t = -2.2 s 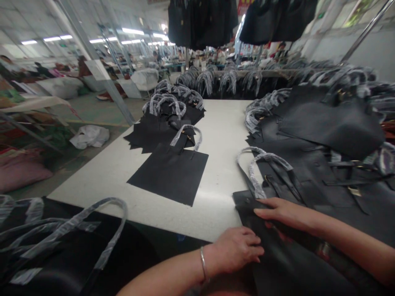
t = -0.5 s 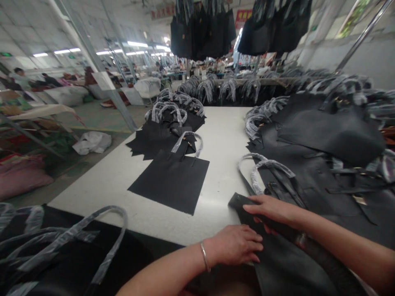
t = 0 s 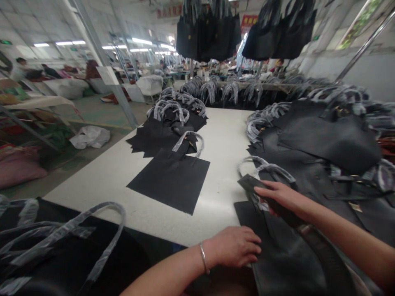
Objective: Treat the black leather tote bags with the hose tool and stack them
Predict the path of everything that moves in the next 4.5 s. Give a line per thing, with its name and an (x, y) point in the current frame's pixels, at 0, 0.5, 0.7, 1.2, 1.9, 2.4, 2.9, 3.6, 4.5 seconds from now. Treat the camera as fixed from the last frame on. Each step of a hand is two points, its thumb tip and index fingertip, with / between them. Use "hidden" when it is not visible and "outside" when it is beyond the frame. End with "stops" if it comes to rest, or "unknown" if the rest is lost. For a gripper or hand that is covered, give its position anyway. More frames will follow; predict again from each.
black hose tool: (275, 205) (293, 228) (296, 230) (288, 231) (358, 262) (346, 246) (360, 262) outside outside
black leather tote bag: (290, 261) (300, 270) (300, 269) (300, 270) (295, 270) (302, 279) (305, 291) (304, 287) (300, 277)
left hand: (260, 262)/(259, 255) (278, 270)/(278, 260) (277, 269)/(279, 260) (278, 270)/(281, 260) (265, 232)/(264, 229) (287, 265)/(288, 247) (286, 268)/(289, 251) (285, 267)/(289, 252) (319, 244)/(316, 245)
right hand: (251, 191)/(253, 194) (266, 206)/(272, 216) (267, 208)/(274, 218) (257, 212)/(256, 214) (324, 230)/(317, 224) (320, 220)/(312, 211) (336, 226)/(327, 224) (352, 255)/(343, 259) outside/(386, 268)

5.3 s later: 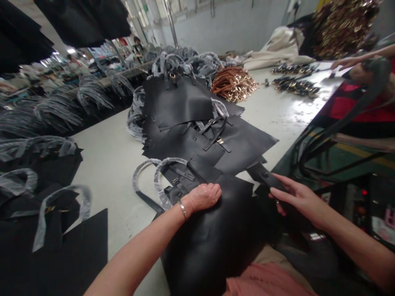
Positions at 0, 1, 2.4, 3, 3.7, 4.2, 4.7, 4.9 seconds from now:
black hose tool: (284, 200) (241, 209) hidden (234, 200) (229, 236) (231, 227) (238, 238) (227, 227)
black leather tote bag: (213, 234) (212, 243) hidden (211, 242) (207, 266) (207, 269) (211, 272) (210, 266)
left hand: (217, 195)/(215, 195) (204, 218)/(205, 207) unknown
right hand: (268, 189)/(266, 175) (215, 201)/(218, 203) unknown

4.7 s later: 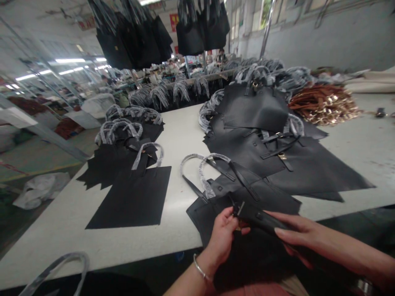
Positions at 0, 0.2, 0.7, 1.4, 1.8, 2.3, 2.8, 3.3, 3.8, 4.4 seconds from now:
black hose tool: (287, 238) (276, 224) (294, 245) (282, 235) (278, 231) (276, 228) (274, 230) (274, 231) (283, 234) (277, 234)
black leather tote bag: (248, 247) (247, 243) (249, 244) (250, 241) (250, 243) (243, 237) (244, 239) (245, 241) (248, 240) (247, 239)
left hand: (243, 216)/(242, 210) (240, 216)/(243, 212) (247, 219)/(238, 209) (248, 221)/(247, 212) (242, 224)/(243, 215) (207, 203)/(212, 202) (223, 213)/(224, 212) (227, 211)/(231, 213) (232, 214)/(236, 211) (240, 215)/(244, 216)
right hand: (268, 222)/(256, 208) (265, 217)/(256, 202) (280, 239)/(268, 218) (268, 228)/(258, 211) (266, 225)/(257, 209) (265, 224)/(260, 208) (262, 227)/(256, 208) (263, 229)/(256, 208) (272, 232)/(262, 212) (264, 224)/(254, 210)

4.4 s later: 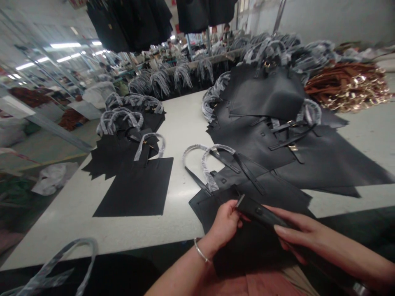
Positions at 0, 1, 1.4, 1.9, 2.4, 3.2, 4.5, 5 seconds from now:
black hose tool: (285, 233) (346, 236) (365, 232) (312, 224) (296, 211) (272, 193) (263, 190) (274, 198)
black leather tote bag: (252, 234) (207, 214) (249, 221) (249, 228) (251, 228) (247, 221) (240, 219) (218, 212)
left hand: (245, 209)/(249, 211) (180, 146)/(191, 154) (257, 183)/(260, 178) (254, 215)/(257, 203) (256, 215)/(257, 203) (250, 215)/(254, 214) (227, 191)/(223, 182) (207, 163)/(206, 162)
right hand: (272, 222)/(261, 205) (335, 218)/(321, 204) (347, 213)/(332, 197) (287, 202)/(279, 199) (273, 195)/(269, 190) (253, 184)/(253, 176) (248, 183)/(250, 171) unknown

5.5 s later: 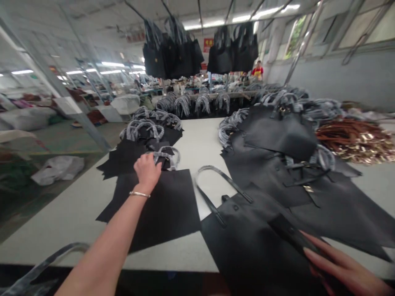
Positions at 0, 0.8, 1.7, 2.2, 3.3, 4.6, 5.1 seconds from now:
black hose tool: (305, 251) (269, 203) (276, 191) (282, 222) (261, 216) (262, 230) (254, 251)
black leather tote bag: (162, 206) (149, 212) stops
black leather tote bag: (259, 251) (259, 251) (259, 251) (260, 244) (258, 247) (256, 248) (268, 238)
left hand: (167, 165)/(162, 158) (256, 246)/(251, 222) (256, 244)/(252, 221) (254, 245)/(250, 235) (232, 230)/(219, 208) (214, 222)/(216, 216) (216, 209)/(226, 215)
right hand: (301, 246)/(295, 233) (252, 190)/(253, 196) (259, 179)/(262, 185) (263, 210)/(259, 206) (243, 200)/(241, 199) (246, 220)/(242, 210) (241, 250)/(232, 229)

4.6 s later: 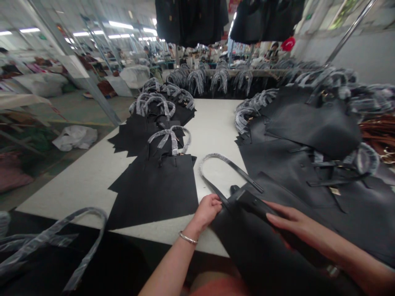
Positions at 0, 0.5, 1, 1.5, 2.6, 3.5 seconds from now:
black hose tool: (281, 228) (270, 248) (267, 237) (269, 233) outside outside
black leather tote bag: (268, 243) (285, 236) (288, 230) (282, 230) (248, 220) (247, 221)
left hand: (225, 210)/(227, 204) (229, 198)/(239, 205) (230, 205)/(233, 201) (234, 218)/(230, 204) (341, 265)/(329, 263) (316, 238)/(326, 243)
right hand: (265, 215)/(257, 203) (258, 245)/(245, 221) (256, 226)/(247, 209) (260, 224)/(250, 205) outside outside/(392, 293)

